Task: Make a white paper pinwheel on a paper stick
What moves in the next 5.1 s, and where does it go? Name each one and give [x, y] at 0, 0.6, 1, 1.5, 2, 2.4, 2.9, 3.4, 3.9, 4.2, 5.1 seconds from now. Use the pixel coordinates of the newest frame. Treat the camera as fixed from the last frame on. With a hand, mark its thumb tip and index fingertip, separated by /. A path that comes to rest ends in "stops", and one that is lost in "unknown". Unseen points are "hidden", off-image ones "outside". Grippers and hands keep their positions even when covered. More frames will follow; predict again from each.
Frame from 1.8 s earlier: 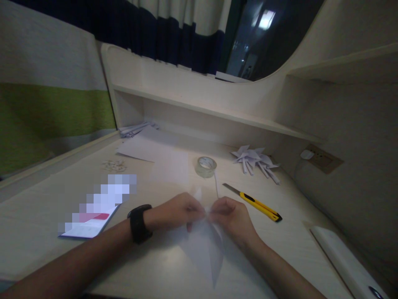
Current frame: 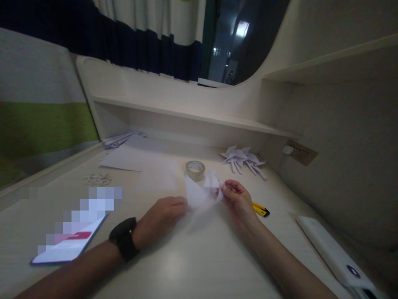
white paper pinwheel head: [203, 197] [200, 203] [199, 202] [198, 208] [197, 209] [198, 204] stops
left hand: [185, 215]/[193, 217] [187, 220]/[185, 225] [186, 216]/[190, 216] [193, 214]/[196, 219] [194, 215]/[192, 227] [190, 204]/[187, 204] [197, 208]/[189, 206] stops
right hand: [223, 187]/[227, 183] [217, 192]/[220, 188] [216, 194]/[218, 188] [211, 201]/[213, 195] [209, 202]/[211, 198] [207, 204]/[211, 198] [206, 204]/[210, 199] stops

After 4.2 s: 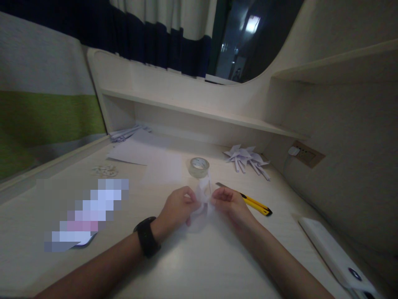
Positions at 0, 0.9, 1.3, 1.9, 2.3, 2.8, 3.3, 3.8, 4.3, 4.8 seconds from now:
left hand: [201, 204]/[194, 203] [201, 204]/[194, 202] [201, 205]/[194, 203] [200, 204]/[193, 201] [201, 204]/[193, 203] [199, 204]/[193, 202] [201, 204]/[190, 200] [200, 205]/[190, 201] [202, 204]/[188, 197] [202, 204]/[188, 197]

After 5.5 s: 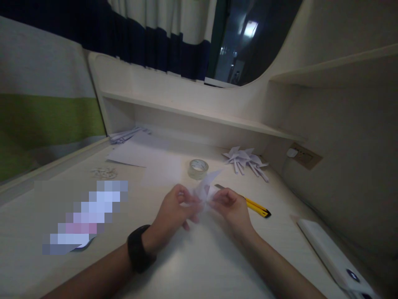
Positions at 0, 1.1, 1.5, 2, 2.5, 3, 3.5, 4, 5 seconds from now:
white paper pinwheel head: [203, 193] [210, 185] [204, 187] [205, 204] [205, 194] [208, 192] [208, 194] [207, 194] [205, 202]
left hand: [204, 204]/[189, 197] [213, 206]/[216, 181] [203, 200]/[206, 189] [203, 217]/[216, 200] [198, 203]/[210, 195] [202, 204]/[215, 195] [200, 205]/[214, 192] [199, 205]/[214, 192] [204, 207]/[215, 202]
right hand: [208, 202]/[215, 199] [222, 194]/[228, 190] [214, 195]/[216, 187] [208, 213]/[211, 211] [211, 201]/[211, 203] [214, 199]/[216, 203] [214, 199]/[217, 202] [213, 199]/[216, 202] [208, 203]/[209, 201]

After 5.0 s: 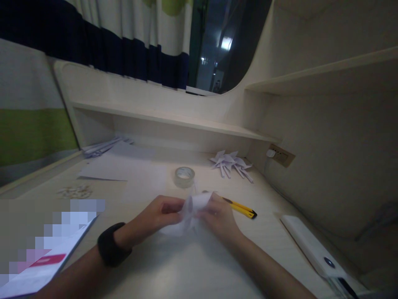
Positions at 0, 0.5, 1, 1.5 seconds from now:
left hand: [188, 219]/[199, 211] [187, 220]/[198, 209] [184, 216]/[196, 204] [188, 203]/[193, 205]
right hand: [193, 213]/[194, 211] [195, 211]/[194, 212] [199, 206]/[206, 206] [202, 211]/[197, 206]

